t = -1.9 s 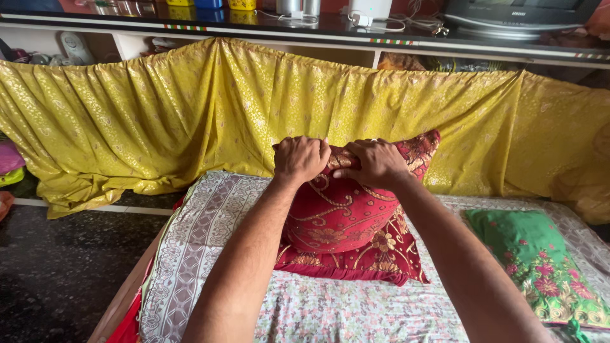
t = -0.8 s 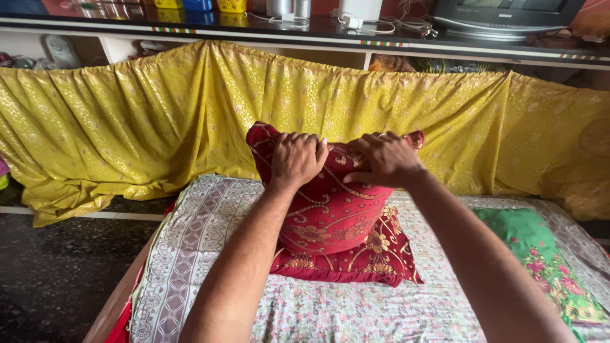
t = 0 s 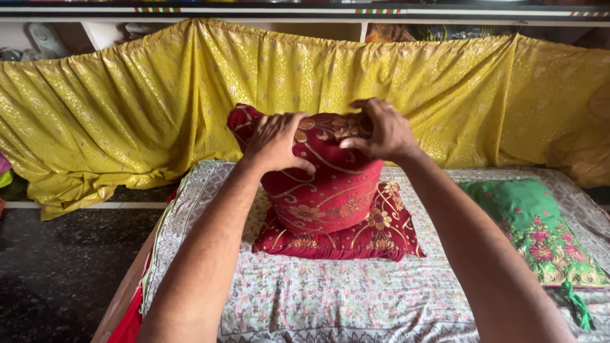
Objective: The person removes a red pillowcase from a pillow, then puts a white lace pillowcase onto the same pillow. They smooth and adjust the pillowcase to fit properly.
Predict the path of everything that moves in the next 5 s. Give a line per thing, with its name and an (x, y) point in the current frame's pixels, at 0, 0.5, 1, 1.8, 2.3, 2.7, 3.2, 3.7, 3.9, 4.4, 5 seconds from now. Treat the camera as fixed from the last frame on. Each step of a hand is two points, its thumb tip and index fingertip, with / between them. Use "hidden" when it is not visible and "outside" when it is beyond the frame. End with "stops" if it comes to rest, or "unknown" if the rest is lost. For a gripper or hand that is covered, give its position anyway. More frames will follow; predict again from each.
red and gold floral pillowcase: (322, 174) (307, 180) (336, 176) (328, 197) (328, 196) (335, 196) (341, 197) (336, 197) (335, 197) (329, 198) (331, 202)
left hand: (313, 175)/(302, 112) (291, 189)/(272, 150) (271, 189)/(251, 163) (288, 220)/(280, 168) (290, 225)/(281, 174) (287, 210)/(283, 174) (337, 225)/(336, 167) (326, 214)/(323, 170) (320, 215)/(317, 168) (319, 220)/(321, 165) (322, 219)/(320, 176)
right hand: (343, 146)/(358, 106) (339, 198)/(344, 178) (332, 172)/(344, 152) (318, 209)/(315, 162) (338, 223)/(333, 165) (379, 212)/(370, 159) (377, 225)/(379, 169) (397, 210)/(382, 165) (393, 204)/(393, 164) (390, 221)/(389, 170) (393, 221)/(391, 175)

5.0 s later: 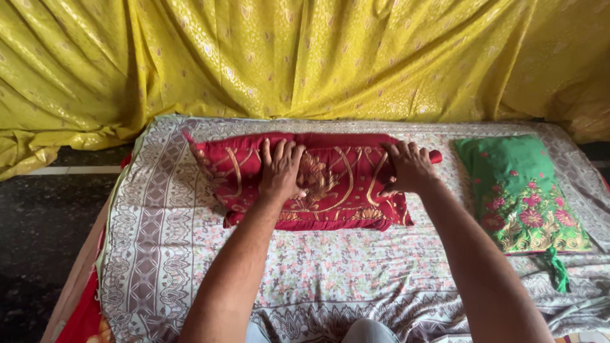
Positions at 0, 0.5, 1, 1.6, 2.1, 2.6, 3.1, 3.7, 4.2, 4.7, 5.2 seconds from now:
red and gold floral pillowcase: (313, 176) (311, 177) (312, 138) (326, 147) (326, 158) (325, 162) (325, 159) (323, 158) stops
left hand: (301, 196)/(298, 146) (284, 177)/(294, 143) (284, 166)/(287, 150) (279, 206)/(280, 180) (302, 187)/(278, 170) (292, 200)/(284, 204) (280, 207)/(280, 208) (280, 200)/(279, 198) (244, 193)/(248, 186) (339, 206)/(341, 193) (332, 207)/(330, 190)
right hand: (384, 197)/(384, 143) (382, 171)/(391, 158) (384, 150)/(377, 136) (356, 180)/(364, 158) (370, 210)/(383, 207) (296, 224)/(299, 225) (300, 206)/(297, 207) (292, 198)/(282, 176) (329, 186)/(319, 175) (373, 179)/(369, 177) (382, 191)/(383, 191)

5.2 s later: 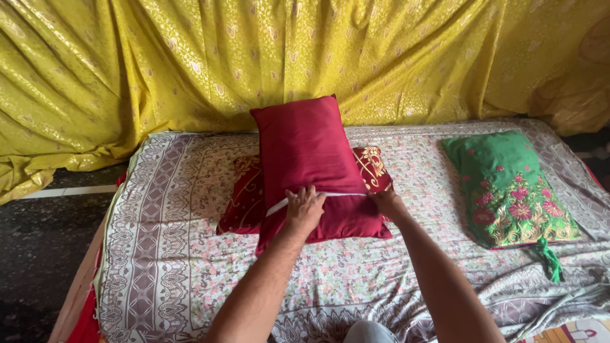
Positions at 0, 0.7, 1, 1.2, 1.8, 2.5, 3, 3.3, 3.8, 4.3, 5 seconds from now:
red and gold floral pillowcase: (310, 167) (306, 163) (306, 166) (305, 170) (301, 170) (301, 173) (304, 170) (306, 166) (304, 168) (320, 162) (314, 145)
white patterned pillow: hidden hidden hidden hidden hidden hidden hidden (297, 206) (305, 215) (323, 129) (304, 74)
left hand: (323, 213)/(321, 196) (334, 212)/(343, 176) (320, 204)/(319, 189) (310, 200)/(306, 196) (300, 196)/(303, 198) (302, 193)/(305, 193) (251, 208)/(247, 204) (289, 225)/(284, 212) (268, 228)/(271, 218) (270, 138)/(277, 118) (267, 98)/(244, 86)
right hand: (371, 194)/(373, 194) (347, 192)/(353, 195) (319, 195)/(321, 197) (313, 197)/(313, 201) (311, 195)/(310, 194) (326, 187)/(324, 184) (328, 189)/(323, 192) (319, 206)/(317, 209) (331, 243)/(326, 223) (349, 166)/(351, 151) (371, 118)/(372, 78)

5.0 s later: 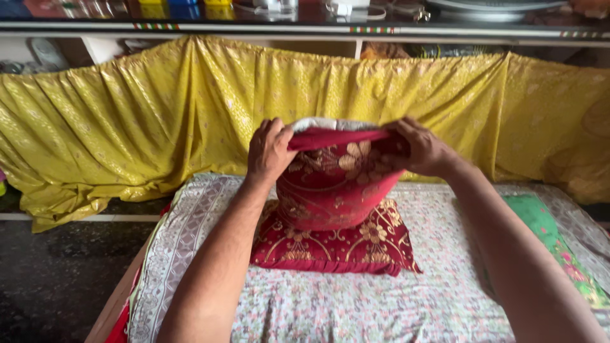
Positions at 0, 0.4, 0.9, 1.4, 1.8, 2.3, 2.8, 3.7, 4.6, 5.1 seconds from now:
red and gold floral pillowcase: (338, 178) (338, 178) (332, 174) (335, 184) (331, 180) (335, 175) (341, 182) (328, 184) (359, 204) (367, 205)
white patterned pillow: (334, 125) (330, 122) (297, 118) (328, 132) (322, 122) (288, 120) (287, 129) (338, 123) (388, 150) (415, 153)
left hand: (304, 141)/(289, 131) (290, 148)/(293, 128) (277, 147)/(278, 148) (270, 163)/(278, 166) (267, 148)/(272, 145) (354, 134)/(350, 112) (340, 176)/(347, 115) (342, 141)/(322, 100) (359, 158)/(335, 119) (349, 118)/(342, 111)
right hand: (384, 159)/(385, 129) (390, 154)/(396, 124) (403, 147)/(408, 139) (392, 182)/(387, 179) (388, 182)/(385, 178) (416, 135)/(418, 136) (373, 179)/(370, 169) (328, 193)/(327, 183) (364, 166)/(373, 143) (353, 142)/(362, 118)

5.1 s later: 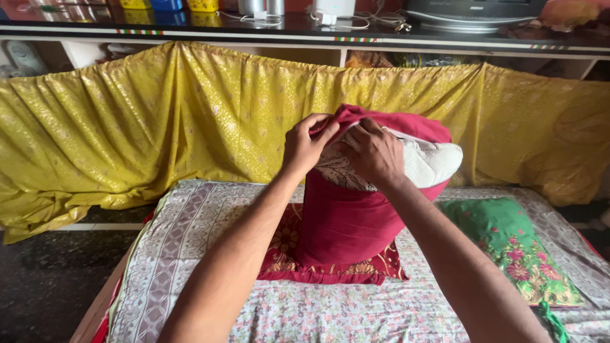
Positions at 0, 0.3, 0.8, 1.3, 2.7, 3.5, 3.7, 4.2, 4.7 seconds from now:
red and gold floral pillowcase: (355, 212) (355, 212) (352, 219) (353, 213) (311, 209) (311, 217) (316, 212) (345, 163) (331, 222)
white patterned pillow: (400, 160) (394, 160) (364, 169) (357, 157) (289, 153) (285, 167) (288, 161) (295, 126) (250, 218)
left hand: (336, 126)/(330, 119) (316, 120)/(311, 124) (293, 167)/(295, 163) (291, 121)/(280, 107) (307, 172)/(289, 130) (313, 172)/(294, 140) (322, 162)/(307, 136) (301, 124)/(293, 108) (260, 256)/(256, 239)
right hand: (340, 149)/(349, 126) (335, 160)/(330, 129) (323, 179)/(325, 135) (367, 181)/(385, 129) (362, 206)/(360, 199) (364, 220)/(366, 217) (369, 204)/(373, 211) (402, 154)/(404, 154) (356, 252)/(353, 243)

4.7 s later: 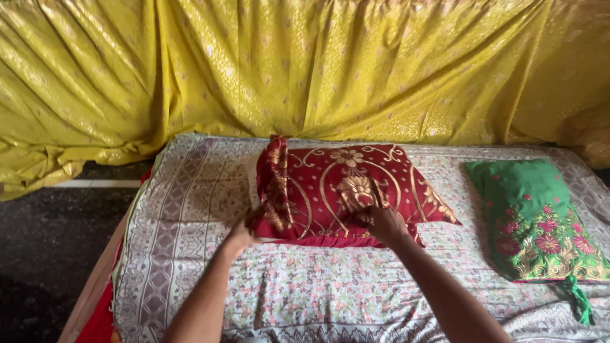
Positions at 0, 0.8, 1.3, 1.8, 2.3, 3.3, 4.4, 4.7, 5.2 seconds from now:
red and gold floral pillowcase: (345, 191) (358, 176) (357, 176) (368, 167) (364, 190) (388, 217) (365, 183) (372, 177) (381, 177)
white patterned pillow: (254, 186) (266, 177) (275, 171) (302, 175) (280, 196) (292, 181) (277, 181) (288, 180) (291, 178)
left hand: (266, 227)/(261, 209) (286, 195)/(286, 194) (294, 178)/(292, 175) (313, 193)/(299, 171) (291, 233)/(284, 207) (300, 188)/(271, 186) (264, 176)/(268, 161) (276, 180)/(259, 165) (265, 175)/(256, 148)
right hand: (371, 223)/(368, 213) (294, 230)/(301, 202) (323, 211)/(329, 197) (362, 191)/(365, 185) (353, 231)/(350, 220) (382, 168)/(379, 169) (352, 160)/(348, 149) (387, 158)/(389, 151) (385, 155)/(390, 151)

